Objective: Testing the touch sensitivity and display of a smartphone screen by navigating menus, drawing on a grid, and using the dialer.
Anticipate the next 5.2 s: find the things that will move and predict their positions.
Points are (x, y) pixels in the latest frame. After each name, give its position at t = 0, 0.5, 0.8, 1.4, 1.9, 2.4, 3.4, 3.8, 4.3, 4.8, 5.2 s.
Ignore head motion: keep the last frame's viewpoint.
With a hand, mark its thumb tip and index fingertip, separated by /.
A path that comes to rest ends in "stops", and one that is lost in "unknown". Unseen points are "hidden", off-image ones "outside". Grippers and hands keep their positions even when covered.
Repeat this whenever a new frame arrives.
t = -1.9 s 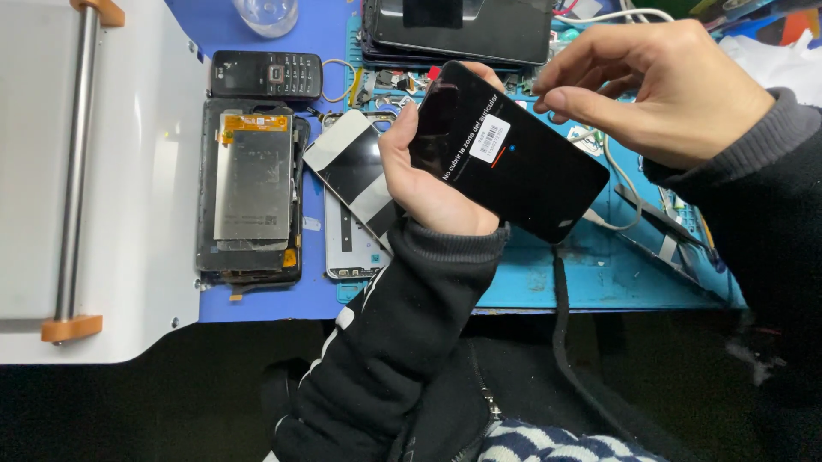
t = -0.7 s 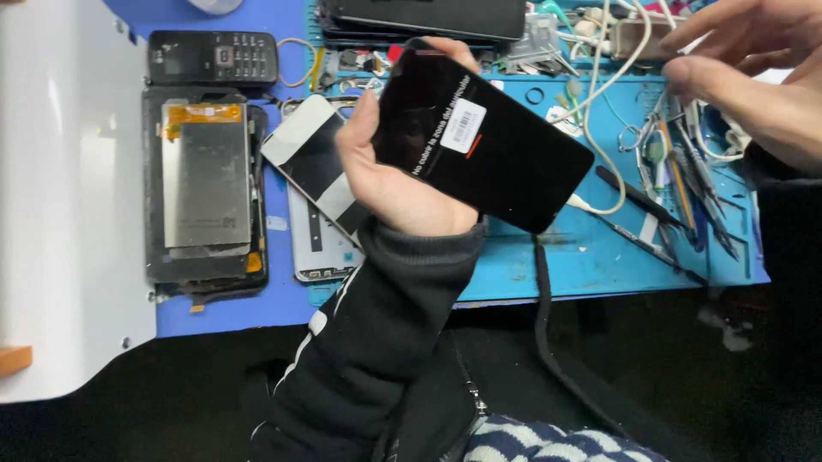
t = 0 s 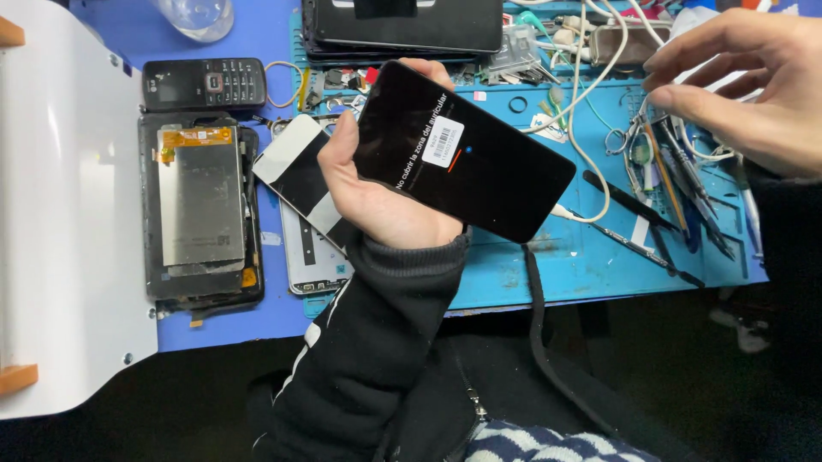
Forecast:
black smartphone with barcode sticker: (464, 151) (451, 156) (452, 160) (459, 172) (462, 175) (461, 176) (460, 167) (460, 165) (462, 165) (458, 171) (458, 171)
left hand: (342, 123)/(420, 84) (340, 128)/(407, 97) (347, 124)/(416, 93) (362, 128)/(409, 94) (367, 129)/(414, 94) (368, 125)/(413, 91) (361, 127)/(420, 92) (357, 128)/(429, 95) (363, 125)/(416, 98) stops
right hand: (664, 98)/(664, 67) (610, 109)/(606, 74) (580, 106)/(587, 89) (414, 96)/(403, 67) (411, 93)/(413, 78) (409, 99)/(409, 81) (526, 93)/(527, 68) (529, 103)/(527, 72) (449, 92)/(436, 66) (411, 97)/(399, 81) (413, 99)/(403, 84)

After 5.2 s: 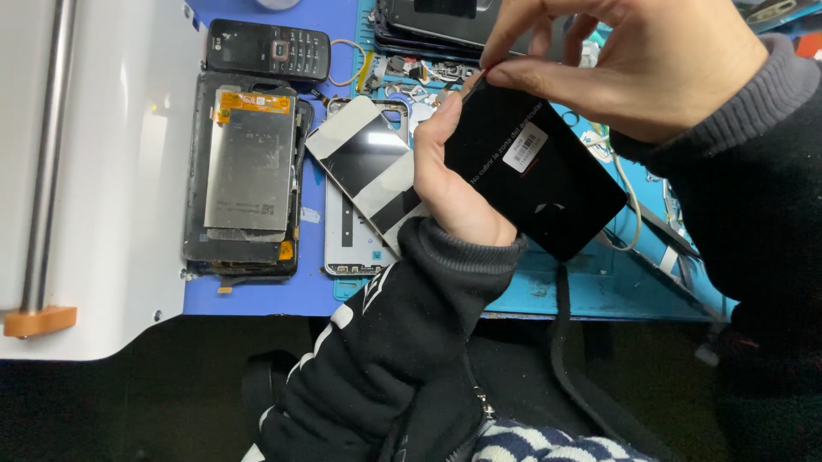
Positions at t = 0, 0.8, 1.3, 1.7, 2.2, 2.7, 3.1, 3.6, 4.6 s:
black smartphone with barcode sticker: (534, 163) (541, 149) (549, 140) (544, 138) (545, 136) (577, 151) (575, 147) (552, 154) (547, 141)
left hand: (440, 102)/(499, 76) (445, 100)/(519, 73) (440, 81)/(512, 56) (434, 78)/(508, 57) (438, 85)/(514, 52) (440, 91)/(548, 61) (431, 88)/(547, 76) (431, 90)/(543, 71) (487, 58)/(520, 29)
right hand: (507, 79)/(498, 61) (620, 169)/(599, 44) (618, 150)/(602, 74) (599, 201)/(587, 87) (618, 187)/(603, 120) (621, 110)/(594, 115) (608, 115)/(598, 127) (592, 113)/(586, 123) (589, 124)/(576, 104)

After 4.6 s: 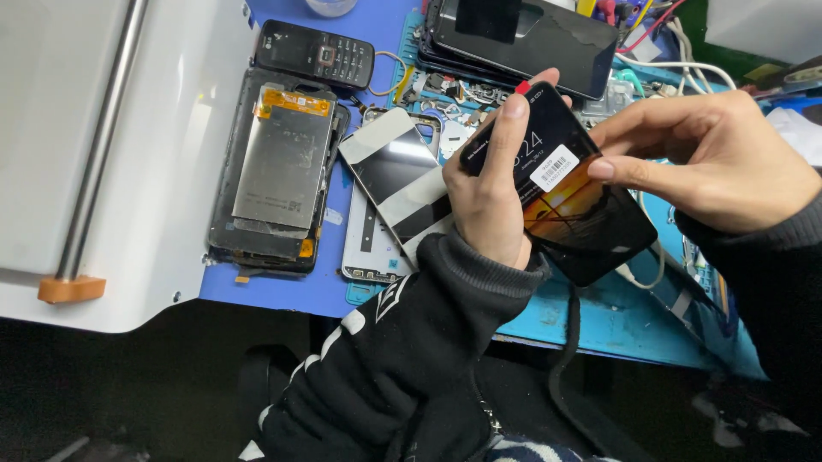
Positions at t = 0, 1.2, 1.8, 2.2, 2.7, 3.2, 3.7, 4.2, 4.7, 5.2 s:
black smartphone with barcode sticker: (560, 182) (561, 178) (566, 183) (577, 194) (585, 197) (566, 182) (553, 182) (556, 182) (553, 175) (551, 174)
left hand: (510, 102)/(544, 78) (509, 101)/(542, 87) (511, 108)/(548, 84) (506, 112)/(550, 85) (498, 116)/(543, 90) (495, 107)/(527, 75) (484, 116)/(513, 89) (489, 116)/(523, 82) (464, 114)/(522, 84) (443, 123)/(516, 81)
right hand: (602, 170)/(591, 150) (608, 151)/(588, 134) (619, 139)/(598, 141) (623, 157)/(602, 157) (638, 169)/(612, 167) (610, 264)/(602, 130) (617, 162)/(626, 84) (624, 226)/(617, 130) (614, 257)/(590, 155) (633, 200)/(592, 154)

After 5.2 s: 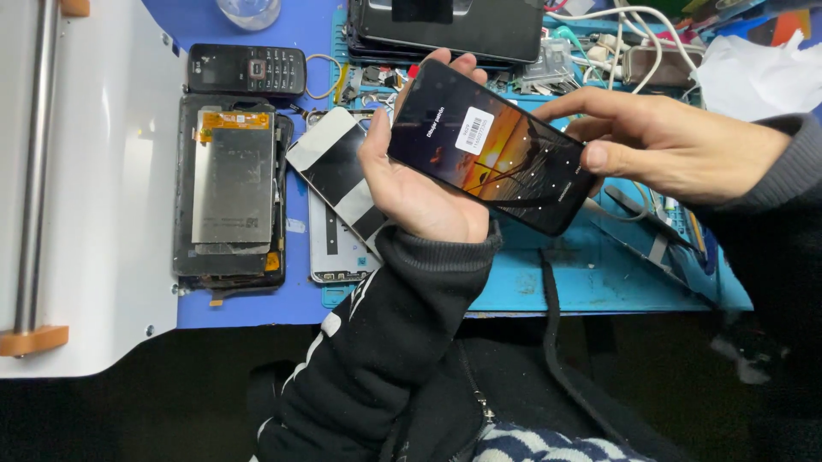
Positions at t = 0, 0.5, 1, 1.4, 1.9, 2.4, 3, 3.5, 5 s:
left hand: (373, 115)/(439, 62) (354, 113)/(443, 61) (363, 94)/(446, 54) (369, 104)/(456, 57) (375, 100)/(463, 58) (378, 101)/(462, 58) (380, 102)/(454, 58) stops
right hand: (579, 158)/(539, 120) (576, 154)/(537, 116) (654, 145)/(654, 82) (692, 189)/(696, 163) (659, 199)/(654, 161) (599, 219)/(582, 166) (547, 213)/(535, 147) (530, 247)/(505, 184) (599, 208)/(608, 133)

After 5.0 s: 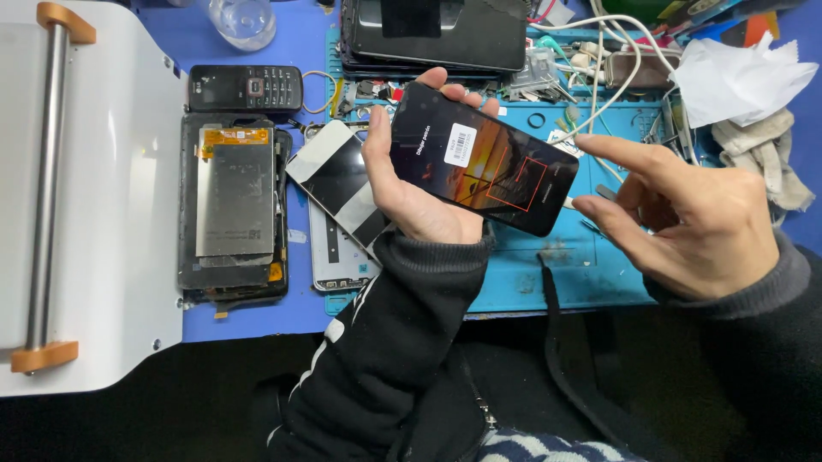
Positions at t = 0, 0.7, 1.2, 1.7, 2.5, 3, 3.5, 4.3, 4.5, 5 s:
right hand: (585, 210)/(588, 138) (601, 203)/(601, 156) (714, 404)/(710, 448) outside (629, 236)/(623, 217) (536, 236)/(533, 183) (535, 219)/(530, 160) (542, 252)/(528, 214) (538, 256)/(522, 218) (499, 250)/(483, 198)

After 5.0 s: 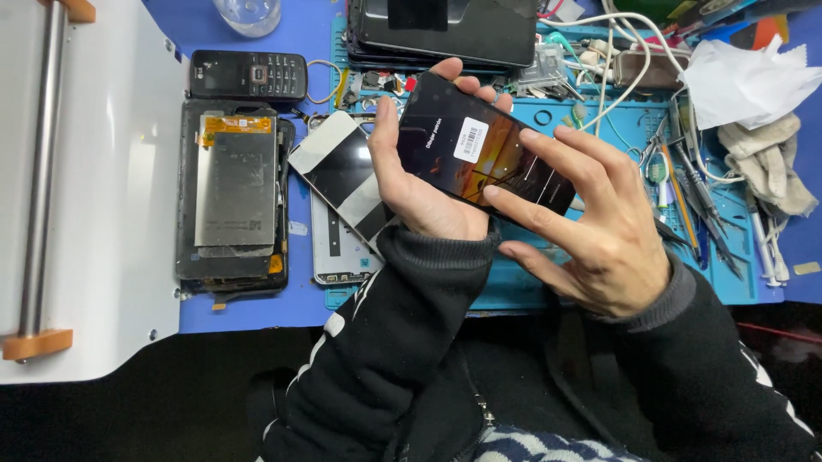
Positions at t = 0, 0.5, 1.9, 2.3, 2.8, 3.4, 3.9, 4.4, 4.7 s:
right hand: (509, 247)/(495, 194) (546, 203)/(595, 100) (537, 225)/(609, 145) (536, 228)/(604, 147) (533, 229)/(591, 154) (511, 248)/(513, 182) (548, 218)/(552, 160) (551, 270)/(548, 216) (578, 246)/(610, 178)

